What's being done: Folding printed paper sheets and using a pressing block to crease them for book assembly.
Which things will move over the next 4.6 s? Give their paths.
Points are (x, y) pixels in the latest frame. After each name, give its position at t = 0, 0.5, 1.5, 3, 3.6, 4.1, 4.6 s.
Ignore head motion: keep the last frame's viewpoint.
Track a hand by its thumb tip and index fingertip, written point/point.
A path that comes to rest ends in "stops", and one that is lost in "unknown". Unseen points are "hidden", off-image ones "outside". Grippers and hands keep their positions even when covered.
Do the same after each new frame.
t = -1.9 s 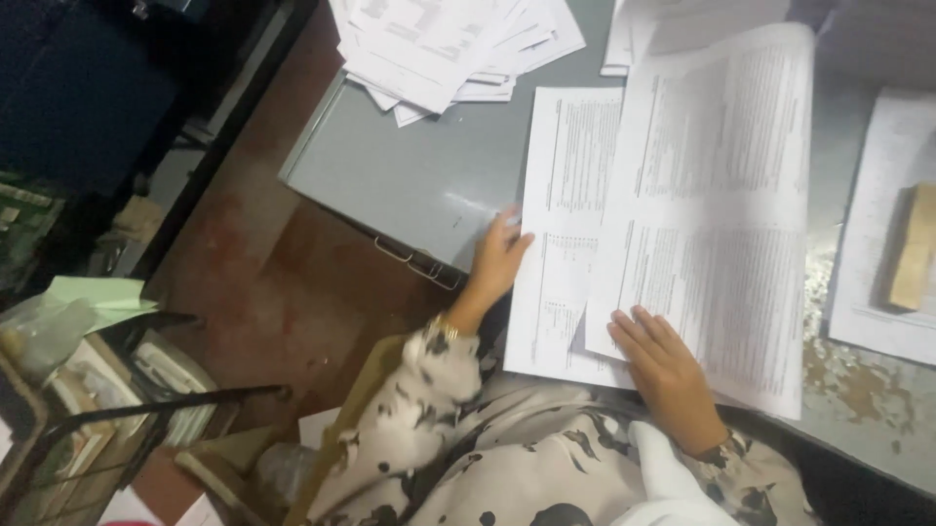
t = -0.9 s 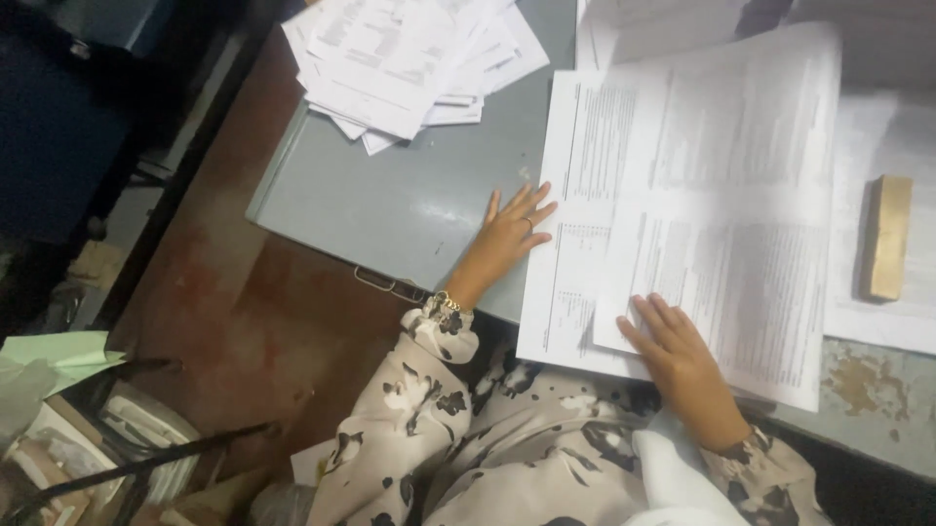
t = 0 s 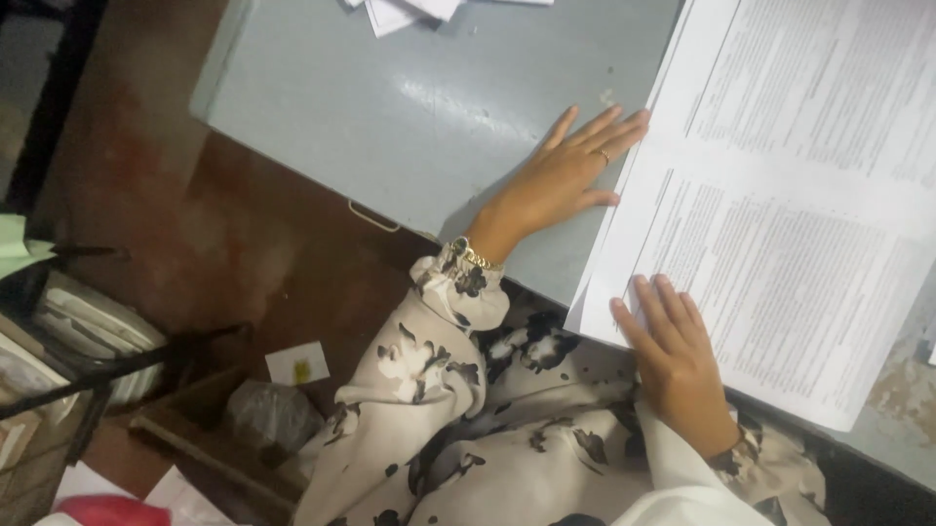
large printed paper sheet: (797, 183) (772, 182) (755, 179) (777, 195) (770, 192) stops
left hand: (616, 204)/(648, 125) (610, 210)/(641, 117) (599, 204)/(628, 147) (611, 211)/(611, 186) stops
right hand: (654, 340)/(617, 304) (633, 328)/(607, 302) (616, 319)/(595, 293) (630, 346)/(610, 324) (618, 347)/(598, 323) stops

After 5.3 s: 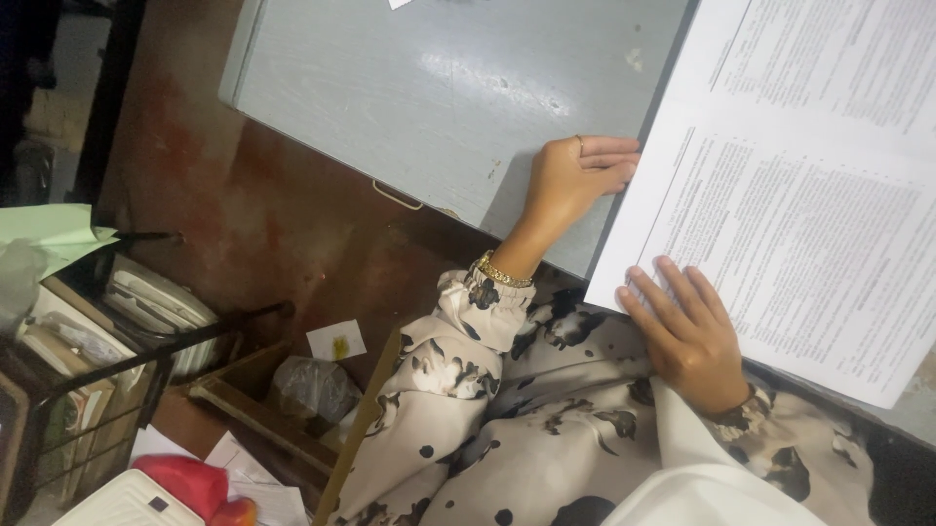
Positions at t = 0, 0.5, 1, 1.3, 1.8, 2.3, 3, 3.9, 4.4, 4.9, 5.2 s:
large printed paper sheet: (807, 143) (811, 143) (813, 143) (815, 142) (840, 145) (841, 147) (849, 149) (827, 153) (857, 151) (793, 120) (785, 128)
left hand: (636, 172)/(636, 145) (634, 173)/(636, 147) (635, 162)/(637, 147) (639, 165)/(636, 146) (643, 163)/(636, 148) (642, 160)/(640, 134) (680, 100)/(660, 81) (677, 103)/(655, 80) (681, 101)/(667, 80) (625, 66)/(614, 43) (615, 75)/(605, 40)
right hand: (644, 316)/(615, 290) (644, 317)/(615, 292) (644, 316)/(615, 293) (643, 318)/(616, 291) (729, 219)/(747, 146) (715, 208)/(718, 130) (704, 216)/(709, 140) (875, 229)/outside (894, 227)/outside (835, 207)/(909, 190) (830, 211)/(929, 176)

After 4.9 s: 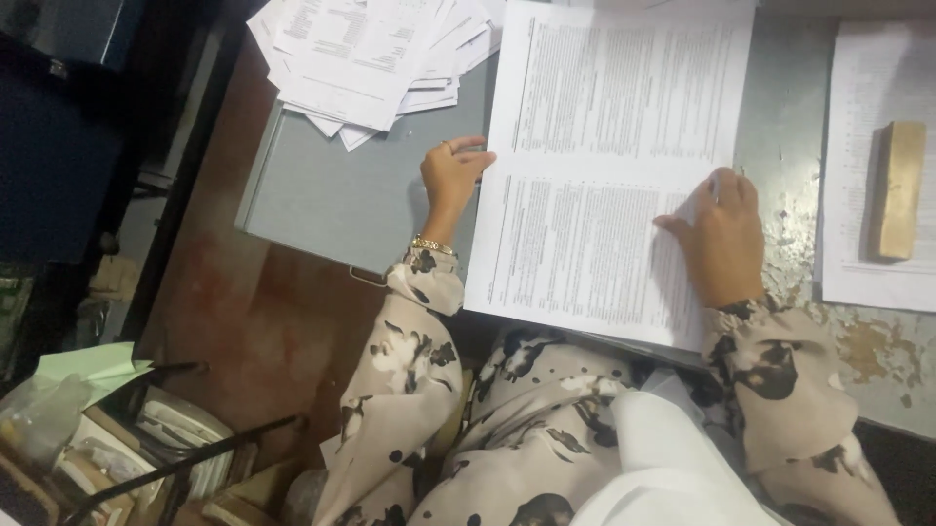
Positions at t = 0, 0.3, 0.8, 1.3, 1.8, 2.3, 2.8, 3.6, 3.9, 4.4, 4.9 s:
left hand: (493, 157)/(484, 146) (489, 164)/(478, 145) (490, 160)/(482, 151) (557, 160)/(524, 174) (612, 212)/(692, 191) (674, 224)/(703, 184) (689, 207)/(707, 183) (704, 256)/(701, 183) (707, 263)/(706, 185) (697, 252)/(706, 185) (703, 250)/(710, 180)
right hand: (659, 220)/(699, 199) (661, 225)/(708, 188) (660, 216)/(689, 175) (661, 220)/(692, 177) (663, 224)/(698, 182) (680, 227)/(714, 188) (717, 277)/(712, 256) (726, 355)/(723, 344) (742, 178)/(736, 180) (725, 227)/(720, 226) (720, 311)/(709, 303)

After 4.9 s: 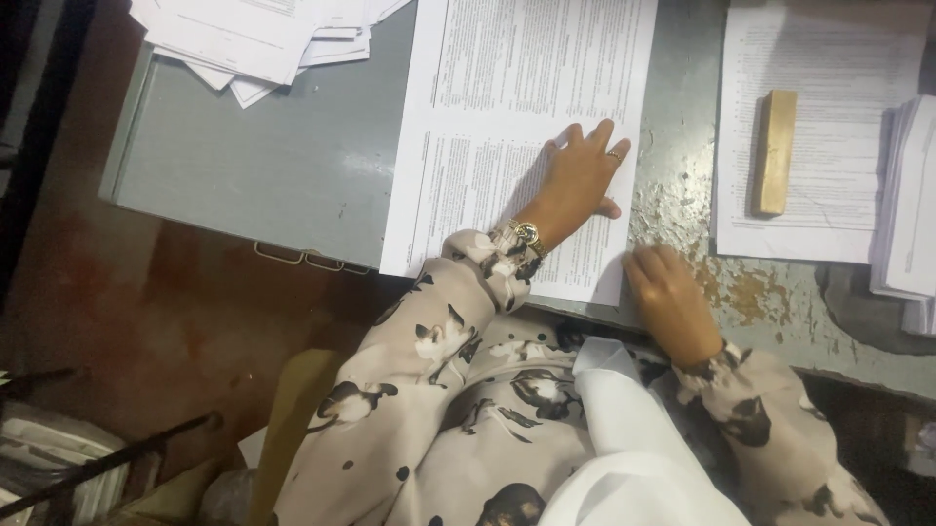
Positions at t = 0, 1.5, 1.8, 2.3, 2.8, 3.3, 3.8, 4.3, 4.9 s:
large printed paper sheet: (519, 129) (512, 168) (516, 167) (517, 169) (508, 175) (514, 210) (600, 283) (634, 293) (622, 281)
left hand: (617, 213)/(623, 145) (587, 272)/(603, 196) (589, 273)/(604, 186) (587, 272)/(603, 183) (592, 260)/(605, 179) (632, 230)/(617, 154) (566, 110)/(558, 104) (431, 102)/(425, 93) (375, 116)/(376, 111)
right hand: (632, 269)/(623, 262) (643, 123)/(642, 131) (656, 74)/(655, 77) (682, 27)/(674, 35) (667, 148)/(641, 183) (622, 335)/(613, 341) (769, 309)/(756, 301) (910, 297)/(889, 290) outside/(935, 194)

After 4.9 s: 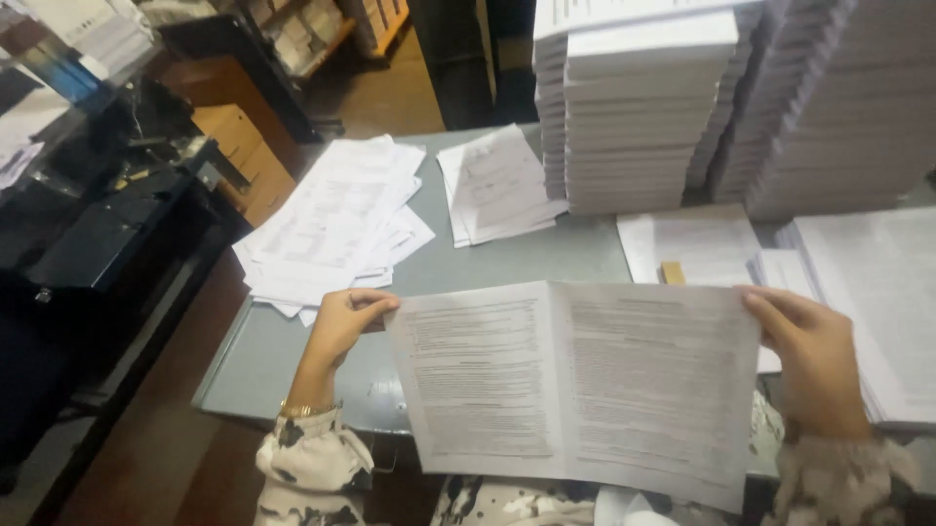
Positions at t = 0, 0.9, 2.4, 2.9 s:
large printed paper sheet: (570, 383) (577, 270) (559, 269) (530, 313)
left hand: (397, 302)/(397, 300) (550, 318)/(548, 305) (545, 332)/(550, 323) (464, 287)/(463, 283)
right hand: (746, 298)/(735, 290) (555, 320)/(547, 314) (545, 325)/(549, 315) (573, 295)/(566, 264)

